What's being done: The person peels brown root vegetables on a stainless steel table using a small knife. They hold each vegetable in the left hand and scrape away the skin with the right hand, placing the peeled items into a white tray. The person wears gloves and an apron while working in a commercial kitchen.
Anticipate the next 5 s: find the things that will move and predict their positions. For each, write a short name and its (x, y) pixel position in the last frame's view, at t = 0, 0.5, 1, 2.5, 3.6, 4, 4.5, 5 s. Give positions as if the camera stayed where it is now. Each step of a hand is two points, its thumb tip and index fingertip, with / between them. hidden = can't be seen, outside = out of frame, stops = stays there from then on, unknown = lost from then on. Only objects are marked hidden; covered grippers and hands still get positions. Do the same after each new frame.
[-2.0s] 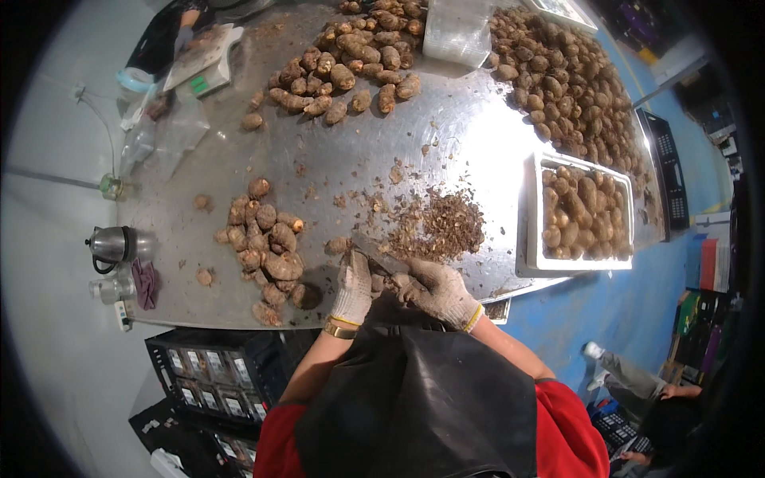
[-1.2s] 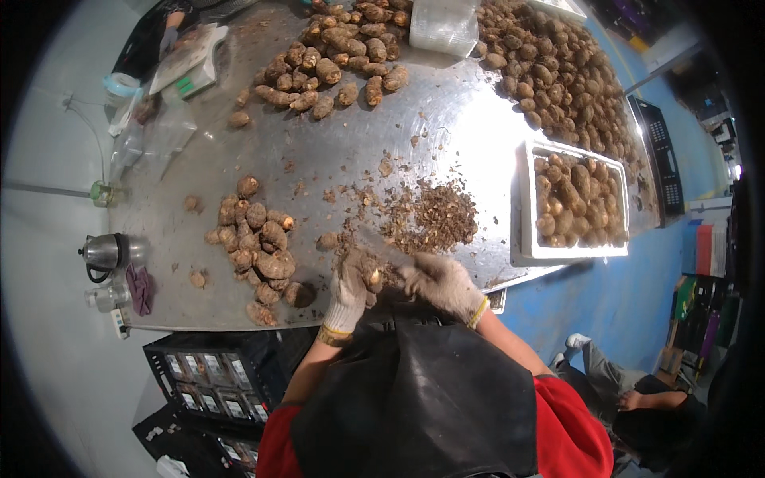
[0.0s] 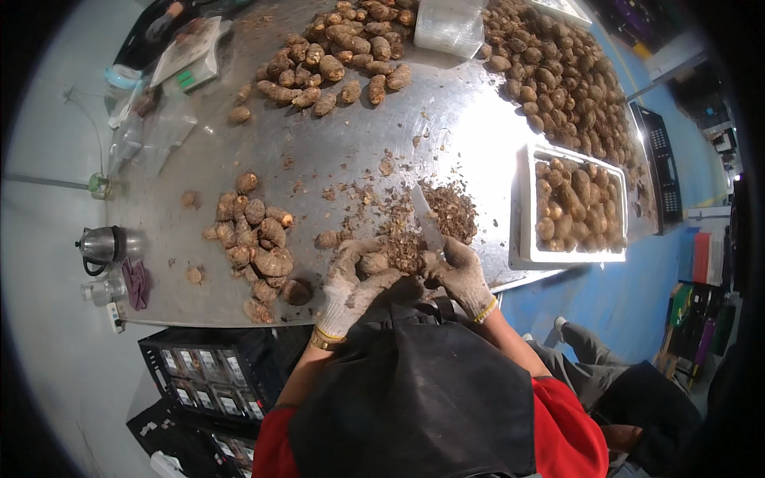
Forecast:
small knife: (429, 223) (403, 244) (367, 267) (357, 275) (410, 238) (420, 241) (439, 238) (437, 239)
oblong brown taro root: (373, 263) (372, 263) (364, 255) (358, 264) (357, 264) (355, 243) hidden hidden
round brown taro root: (246, 183) (246, 183) (246, 183) (246, 183) (246, 183) (246, 183) (246, 183) (276, 173)
left hand: (391, 273)/(375, 243) (393, 276)/(380, 253) (341, 258)/(355, 247) (344, 265)/(341, 249) (325, 256)/(341, 235) (365, 245)/(341, 219) (306, 133)/(291, 120) (283, 180)/(265, 164)
right hand: (424, 254)/(428, 250) (417, 275)/(421, 274) (398, 296)/(388, 294) (396, 298)/(382, 289) (418, 263)/(421, 258) (431, 262)/(431, 257) (449, 262)/(442, 262) (446, 265)/(440, 268)

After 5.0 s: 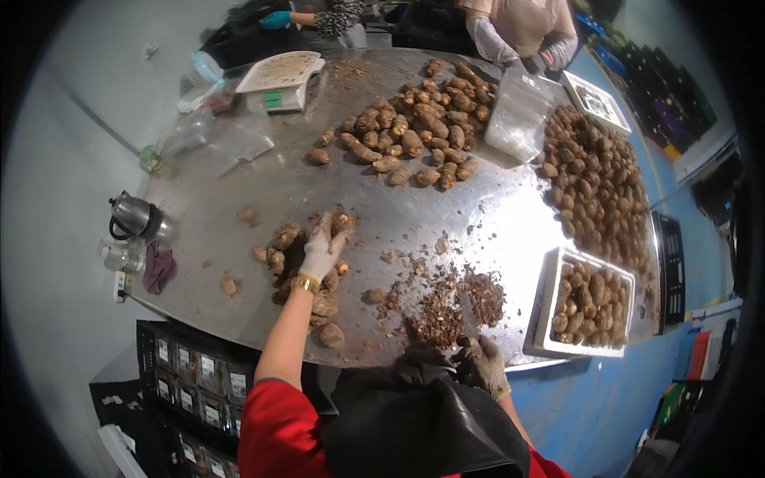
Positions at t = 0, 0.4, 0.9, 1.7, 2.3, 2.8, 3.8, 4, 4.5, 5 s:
small knife: (467, 318) (455, 307) (459, 302) (431, 317) (456, 312) (425, 323) (428, 318) (453, 314) stops
round brown taro root: (343, 223) (411, 278) (417, 321) (424, 326) (421, 321) (413, 329) stops
left hand: (347, 232)/(332, 211) (410, 297)/(406, 259) (413, 335)/(412, 296) (421, 342)/(416, 306) (420, 345)/(403, 298) (388, 310)/(409, 302) (384, 302)/(410, 310) (389, 300)/(416, 306) (391, 297)/(421, 312) (393, 305)/(416, 313)
right hand: (470, 341)/(463, 343) (459, 332)/(455, 330) (462, 325)/(466, 324) (451, 339)/(455, 340) (462, 338)/(463, 336) (445, 345)/(447, 341) (441, 341)/(441, 340) (454, 340)/(452, 337) (456, 339)/(456, 333) (459, 338)/(458, 336)

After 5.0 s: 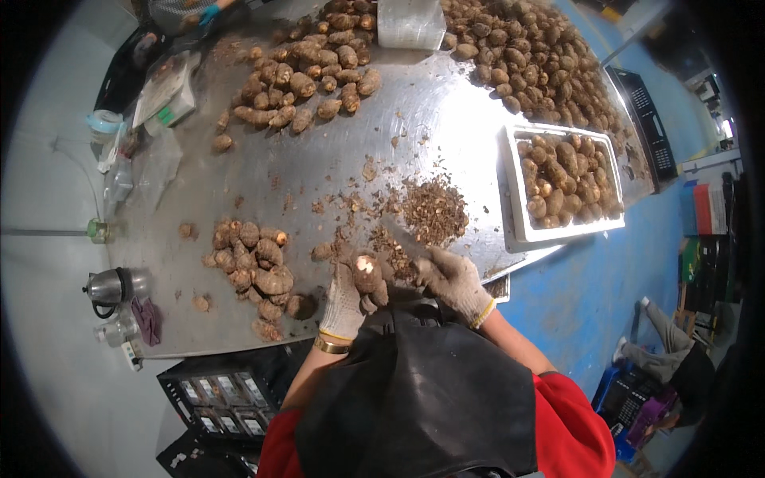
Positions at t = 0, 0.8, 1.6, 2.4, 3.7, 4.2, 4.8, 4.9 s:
small knife: (408, 241) (414, 231) (390, 256) (415, 228) (376, 261) (413, 235) (416, 230) (422, 224)
right hand: (419, 264)/(420, 260) (424, 263)/(422, 258) (404, 267)/(410, 266) (424, 256)/(431, 254) (402, 272)/(408, 267) (421, 258)/(428, 257) (420, 254)/(427, 254) (428, 253)/(432, 252)

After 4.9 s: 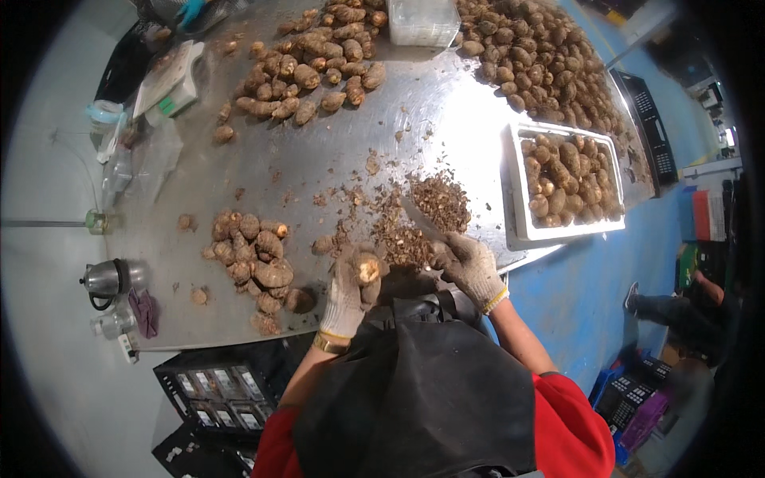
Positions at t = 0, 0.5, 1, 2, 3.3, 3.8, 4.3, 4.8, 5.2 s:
small knife: (423, 222) (428, 236) (426, 242) (422, 234) (408, 239) (438, 230) (427, 234) (426, 239) (410, 236)
round brown taro root: (366, 268) (341, 238) hidden hidden hidden hidden hidden hidden hidden
orange-tipped taro root: (274, 228) (274, 228) (274, 228) (374, 263) (370, 248) (370, 257) (381, 272) (378, 276) (370, 272)
left hand: (340, 252)/(365, 248) (341, 239)/(330, 222) (287, 214)/(274, 199) (387, 274)/(374, 243) (363, 252)/(365, 238) (337, 248)/(350, 236) (357, 252)/(363, 241) (351, 261)/(357, 246) (357, 260)/(356, 242)
right hand: (429, 251)/(433, 251) (439, 261)/(437, 264) (436, 268)/(437, 269) (428, 251)/(433, 251) (419, 268)/(419, 262) (440, 251)/(448, 254) (433, 255)/(438, 260) (432, 255)/(436, 259) (420, 264)/(425, 258)

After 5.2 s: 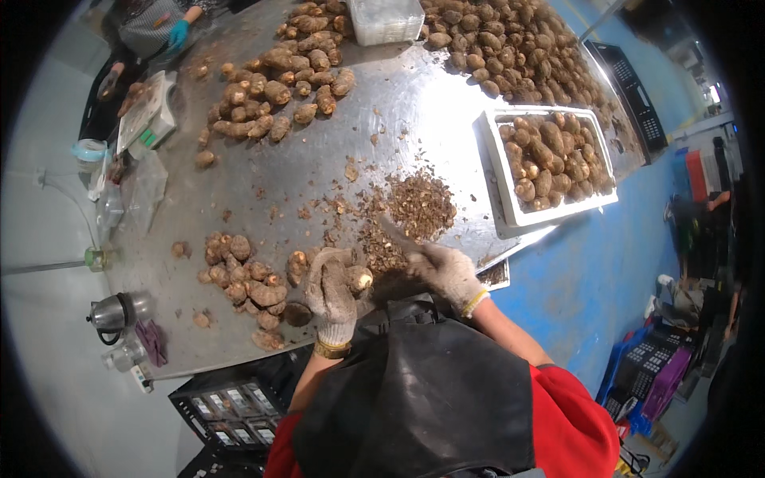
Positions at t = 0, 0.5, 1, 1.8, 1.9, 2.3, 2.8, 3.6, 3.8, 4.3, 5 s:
small knife: (398, 237) (421, 227) (410, 229) (360, 252) (358, 250) (369, 253) (404, 236) (400, 254) (390, 246) (381, 230) (407, 224)
orange-tipped taro root: (359, 278) (355, 267) (353, 264) (349, 254) (351, 258) (356, 261) hidden hidden hidden hidden hidden
plump brown taro root: (239, 247) (239, 247) (239, 247) (239, 247) (239, 247) (239, 247) (251, 245) (272, 240) (315, 244) (354, 255) (352, 256)
left hand: (346, 266)/(344, 249) (344, 264)/(337, 249) (326, 258)/(340, 249) (329, 246)/(348, 244) (332, 250)/(348, 246) (342, 251)/(356, 249) (256, 184)/(243, 172) (286, 242)/(271, 221) (278, 238)/(312, 218) (322, 243)/(350, 237) (324, 233)/(368, 231)
right hand: (410, 264)/(415, 257) (422, 247)/(427, 243) (420, 254)/(425, 253) (388, 269)/(392, 263) (386, 266)/(390, 258) (392, 267)/(396, 251) (417, 257)/(421, 250) (412, 273)/(414, 264) (408, 269)/(411, 262) (395, 253)/(399, 244) (420, 249)/(422, 245)

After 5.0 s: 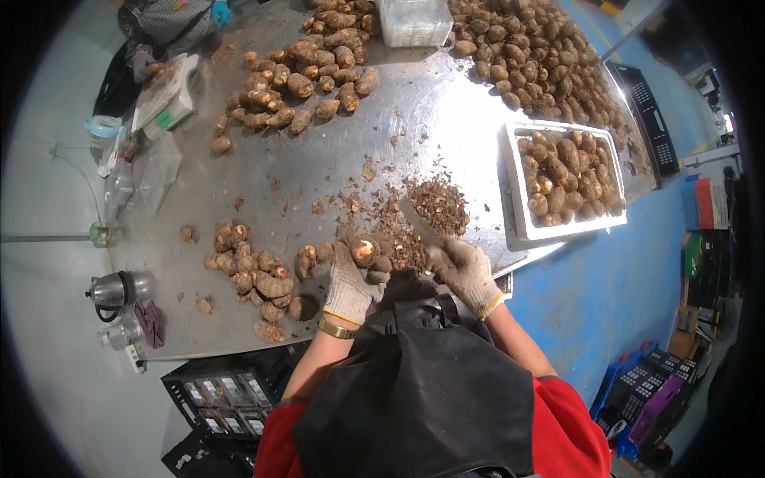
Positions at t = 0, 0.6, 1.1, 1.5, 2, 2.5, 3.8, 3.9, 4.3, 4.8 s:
small knife: (420, 225) (367, 265) (398, 241) (438, 219) (431, 223) (387, 252) (416, 227) (407, 235) (421, 225) (410, 243)
plump brown taro root: (362, 253) (363, 253) (354, 253) (365, 262) (374, 266) (375, 261) (369, 269) (369, 266) (371, 267) (372, 256)
left hand: (336, 229)/(380, 230) (342, 240)/(360, 236) (328, 236)/(350, 227) (333, 236)/(356, 227) (346, 237)/(370, 235) (357, 255)/(366, 251) (335, 244)/(379, 250) (337, 244)/(374, 245) (343, 240)/(383, 245) (342, 243)/(374, 238)
right hand: (431, 251)/(433, 247) (393, 280)/(408, 274) (418, 266)/(420, 258) (441, 239)/(444, 237) (440, 245)/(442, 242) (416, 261)/(420, 255) (427, 251)/(430, 244) (423, 260)/(422, 248) (430, 250)/(429, 248) (423, 269)/(425, 257)

